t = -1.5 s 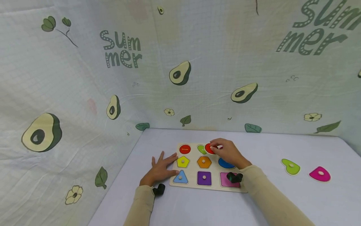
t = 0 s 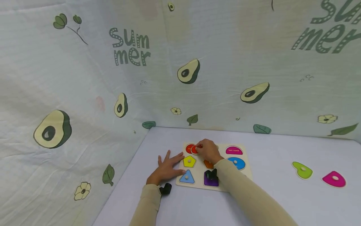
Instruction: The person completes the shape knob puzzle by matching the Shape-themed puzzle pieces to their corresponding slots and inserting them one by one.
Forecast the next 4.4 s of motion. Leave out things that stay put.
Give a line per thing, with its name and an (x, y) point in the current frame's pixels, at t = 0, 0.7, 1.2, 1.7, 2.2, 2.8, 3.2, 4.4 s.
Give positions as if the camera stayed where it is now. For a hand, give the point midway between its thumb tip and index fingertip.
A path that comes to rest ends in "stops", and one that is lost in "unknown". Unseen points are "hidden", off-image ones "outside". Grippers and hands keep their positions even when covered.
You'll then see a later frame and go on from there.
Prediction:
right hand: (197, 150) (194, 149) (194, 150) (193, 151) (195, 151) (208, 157) (218, 157) (246, 158)

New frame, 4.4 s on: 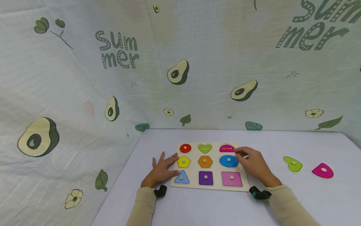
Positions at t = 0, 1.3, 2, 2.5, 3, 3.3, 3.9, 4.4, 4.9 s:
right hand: (238, 155) (278, 160) (295, 159) (302, 160) (300, 163) (299, 164) (300, 163) (300, 160) (296, 160)

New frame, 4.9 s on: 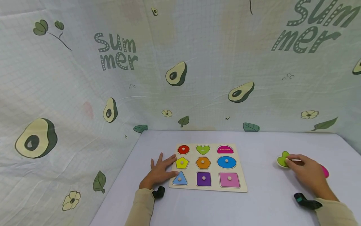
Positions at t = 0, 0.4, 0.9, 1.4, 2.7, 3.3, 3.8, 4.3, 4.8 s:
green heart puzzle piece: (285, 160) (279, 159) (268, 156) (258, 153) (247, 150) (242, 150) (233, 149) (225, 146) (218, 145)
right hand: (292, 160) (286, 160) (274, 158) (264, 154) (251, 149) (246, 147) (238, 146) (229, 142) (223, 142)

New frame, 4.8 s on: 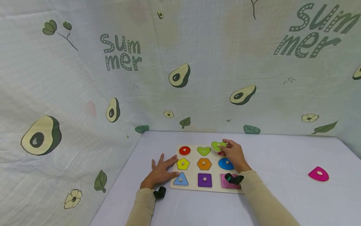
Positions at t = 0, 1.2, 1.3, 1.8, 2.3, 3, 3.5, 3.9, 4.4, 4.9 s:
green heart puzzle piece: (219, 146) (209, 149) (208, 149) (205, 150) stops
right hand: (224, 144) (213, 147) (213, 147) (212, 149) (210, 149) (210, 150) (211, 148) (215, 147) (224, 148) (237, 148)

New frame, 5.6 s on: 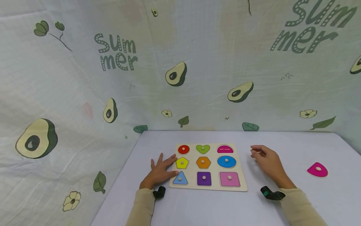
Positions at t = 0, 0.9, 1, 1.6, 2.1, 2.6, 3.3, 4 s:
magenta semicircle puzzle piece: (318, 170) (318, 170) (318, 170) (318, 170) (318, 170) (316, 169) (304, 163) (288, 161)
right hand: (255, 149) (286, 156) (290, 157) (324, 163) (324, 168) (326, 167) (311, 163) (293, 159)

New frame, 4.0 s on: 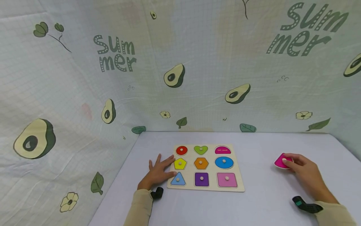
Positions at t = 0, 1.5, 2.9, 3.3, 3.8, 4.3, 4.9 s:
magenta semicircle puzzle piece: (284, 161) (255, 153) (233, 145) (227, 147) (224, 148) stops
right hand: (289, 160) (260, 148) (239, 144) (233, 145) (230, 146) (228, 148) (228, 149)

